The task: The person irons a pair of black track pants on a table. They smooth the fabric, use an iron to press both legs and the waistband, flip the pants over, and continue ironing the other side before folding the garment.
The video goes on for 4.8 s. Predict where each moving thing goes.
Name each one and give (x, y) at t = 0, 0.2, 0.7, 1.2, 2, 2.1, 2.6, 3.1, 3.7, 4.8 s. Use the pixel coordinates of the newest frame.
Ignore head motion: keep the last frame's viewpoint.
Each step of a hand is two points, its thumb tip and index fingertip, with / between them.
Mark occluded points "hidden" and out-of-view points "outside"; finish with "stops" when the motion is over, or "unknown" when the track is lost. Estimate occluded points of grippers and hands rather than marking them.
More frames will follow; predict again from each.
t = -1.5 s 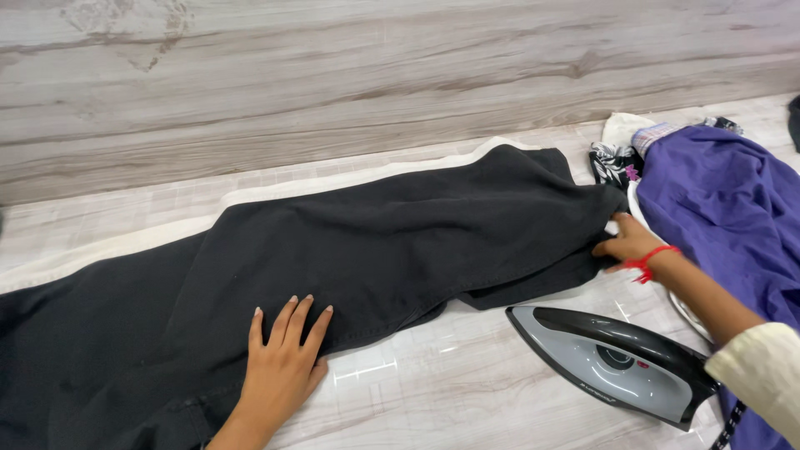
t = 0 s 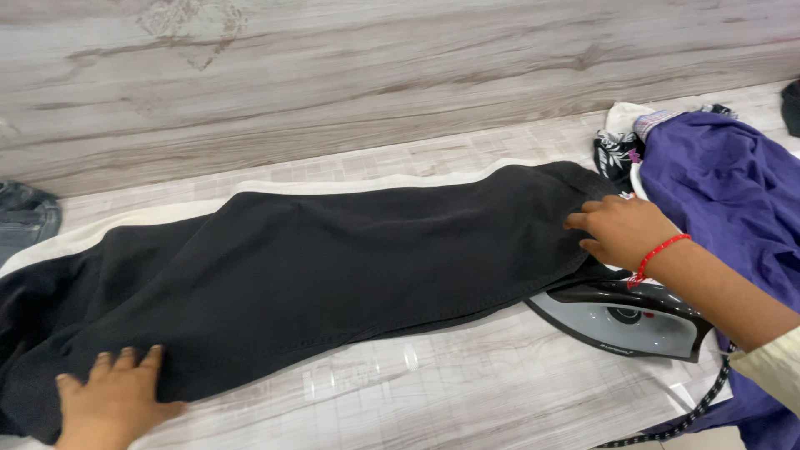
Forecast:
black track pants with white side stripe: (300, 275) (288, 269) (289, 265) (302, 261) (334, 284) (329, 272) (329, 282) (314, 287) (347, 248) (315, 291)
left hand: (185, 405)/(162, 341) (323, 373)/(321, 321) (340, 343)/(343, 312) (334, 345)/(341, 317) (265, 276)/(255, 255) (211, 273)/(198, 247) (138, 241)/(132, 213) (101, 248)/(87, 229) outside (112, 372)/(83, 339)
right hand: (585, 250)/(568, 233) (613, 260)/(572, 230) (637, 148)/(618, 139) (645, 274)/(606, 258) (503, 216)/(488, 200) (450, 211)/(439, 198) (407, 182)/(388, 160) (393, 183)/(374, 158) (277, 375)/(243, 358) (414, 312)/(411, 277)

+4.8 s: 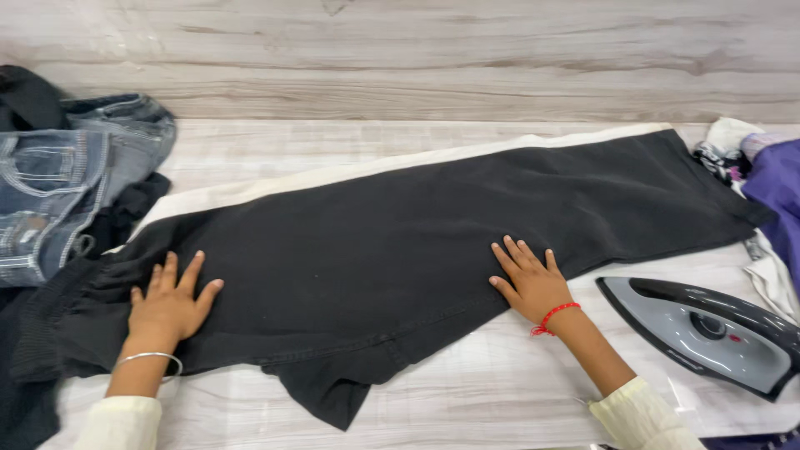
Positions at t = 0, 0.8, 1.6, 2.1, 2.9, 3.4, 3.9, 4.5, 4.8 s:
grey and black electric iron: (702, 330) (750, 335) (594, 232) (565, 206) (606, 192) (703, 180) (721, 201) (637, 230) (561, 239)
left hand: (223, 279)/(202, 247) (557, 280)/(577, 263) (486, 223)/(478, 190) (485, 222)/(477, 192) (487, 221)/(476, 191) (489, 220)/(478, 190) (487, 218)/(475, 189) (490, 219)/(476, 188) (485, 212)/(465, 172)
right hand: (492, 283)/(493, 250) (770, 341)/(782, 313) (597, 206)/(601, 180) (564, 178)/(566, 156) (597, 173)/(602, 152) (707, 152)/(730, 146) (723, 176)/(740, 162) (629, 201)/(636, 182) (555, 208)/(569, 187)

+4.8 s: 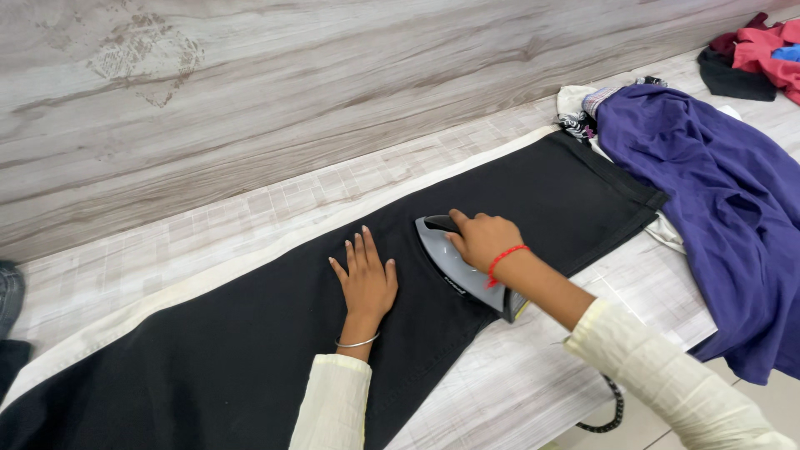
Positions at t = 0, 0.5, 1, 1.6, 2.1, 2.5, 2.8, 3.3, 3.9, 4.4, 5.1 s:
grey and black electric iron: (466, 261) (485, 223) (516, 187) (464, 208) (411, 260) (379, 291) (339, 313) (349, 244) (426, 305) (444, 287) (216, 425)
left hand: (394, 258)/(361, 227) (508, 304)/(501, 271) (524, 278)/(508, 243) (266, 337)/(235, 310) (263, 334)/(238, 309) (262, 332)/(237, 309) (243, 330)/(230, 308) (243, 331)/(225, 309) (256, 363)/(234, 336) outside/(351, 436) outside/(367, 443)
right hand: (451, 235)/(455, 210) (470, 195)/(474, 178) (501, 163)/(504, 147) (445, 187)/(466, 178) (394, 222)/(413, 228) (362, 264)/(373, 259) (316, 276)/(338, 273) (332, 207)/(350, 217) (416, 274)/(433, 275) (430, 254)/(437, 255) (168, 384)/(209, 377)

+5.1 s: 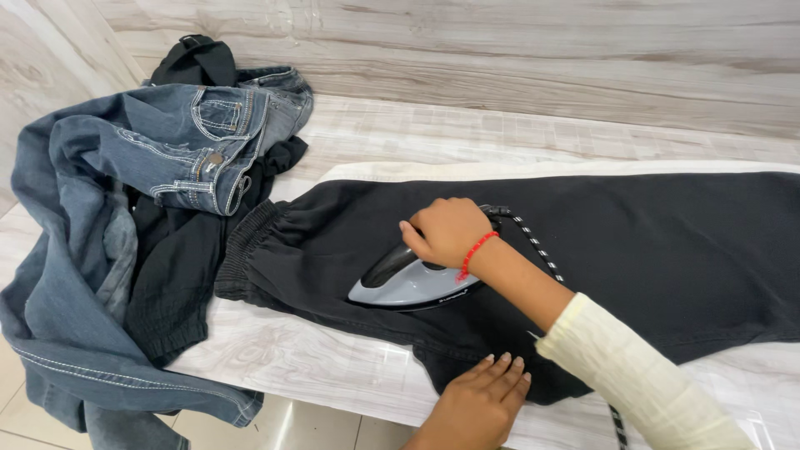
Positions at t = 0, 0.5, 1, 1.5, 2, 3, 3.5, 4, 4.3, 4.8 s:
black track pants with white side stripe: (562, 256) (562, 256) (513, 232) (545, 259) (583, 263) (529, 281) (534, 248) (485, 201) (495, 193) (505, 200)
grey and black electric iron: (419, 275) (378, 204) (361, 231) (350, 269) (473, 297) outside outside outside outside outside
left hand: (512, 401)/(521, 376) (486, 383)/(479, 351) (269, 221)/(263, 198) (284, 231)/(268, 204) (296, 225)/(282, 199) (459, 282)/(437, 242) (594, 324)/(616, 295) (447, 233)/(444, 214) (452, 247)/(447, 217) (400, 268)/(416, 237)
right hand: (407, 223)/(428, 238) (386, 155)/(405, 178) (367, 203)/(388, 209) (337, 228)/(363, 249) (468, 246)/(481, 271) (715, 260)/(728, 300) outside outside outside (746, 288)/(731, 266)

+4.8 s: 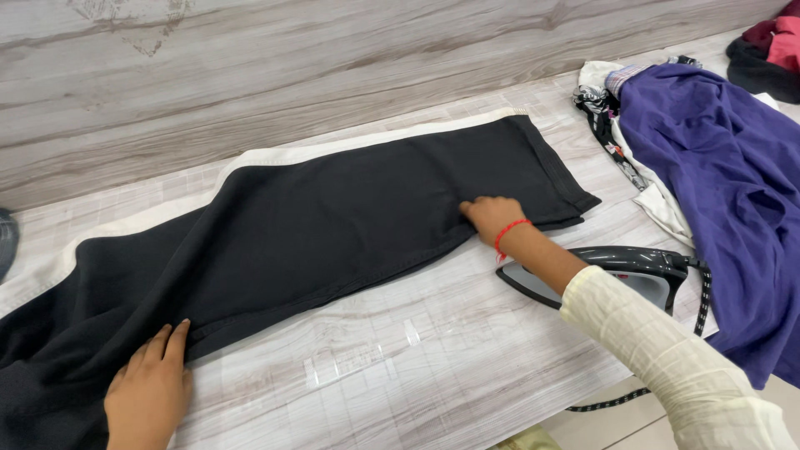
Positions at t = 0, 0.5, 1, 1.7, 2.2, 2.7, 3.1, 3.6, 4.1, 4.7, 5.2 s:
black track pants with white side stripe: (269, 238) (254, 270) (261, 290) (295, 252) (324, 255) (278, 288) (266, 300) stops
grey and black electric iron: (606, 273) (606, 273) (606, 273) (587, 225) (658, 210) (560, 198) (488, 183) (473, 150) (471, 213) (488, 179) (469, 206)
left hand: (177, 369)/(181, 325) (25, 352)/(6, 334) (31, 200)/outside (496, 232)/(493, 200) (543, 236)/(540, 207) (505, 285)/(510, 266) (433, 284)/(431, 245) (431, 283)/(428, 243) (414, 256)/(406, 221) (475, 352)/(473, 294) (497, 328)/(502, 294)
right hand: (484, 224)/(469, 210) (548, 93)/(542, 84) (457, 96)/(461, 65) (579, 266)/(570, 236) (648, 221)/(667, 211) (544, 202)/(552, 183) (492, 182)/(505, 169) (491, 137)/(512, 131) (495, 208)/(501, 195) (493, 155)/(522, 155) (478, 198)/(505, 184)

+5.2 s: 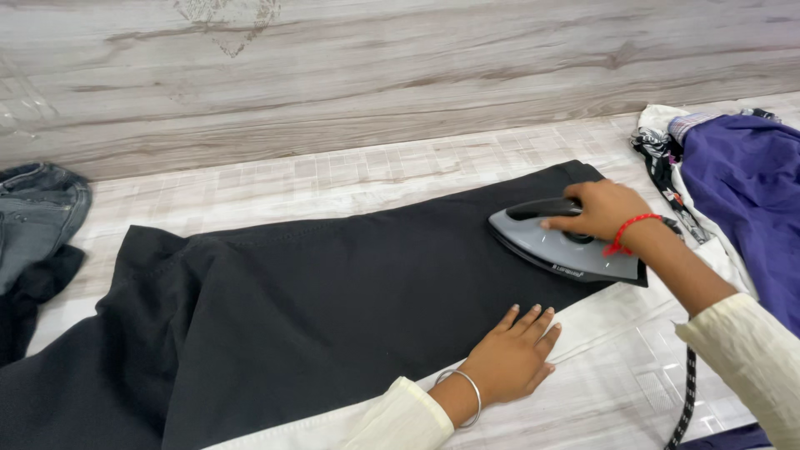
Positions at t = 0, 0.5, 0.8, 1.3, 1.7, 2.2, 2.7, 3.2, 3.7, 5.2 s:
black track pants with white side stripe: (331, 306) (331, 306) (331, 306) (331, 306) (331, 306) (331, 306) (331, 306) (283, 316) (291, 341) (291, 341)
grey and black electric iron: (565, 240) (475, 268) (466, 243) (420, 243) (451, 247) (541, 221) (524, 245) (389, 307) (412, 272) (434, 302)
left hand: (550, 365)/(558, 330) (452, 382)/(462, 350) (482, 411)/(473, 351) (493, 409)/(480, 351) (514, 352)/(515, 313) (592, 334)/(580, 292) outside/(4, 448) outside (390, 431)/(368, 345) outside
right hand: (541, 227)/(569, 215) (451, 254)/(477, 234) (444, 236)/(467, 216) (390, 225)/(420, 213) (429, 227)/(452, 209) (521, 203)/(545, 185) (499, 226)/(527, 209) (359, 298)/(389, 276) (388, 255)/(417, 241) (411, 269)/(410, 244)

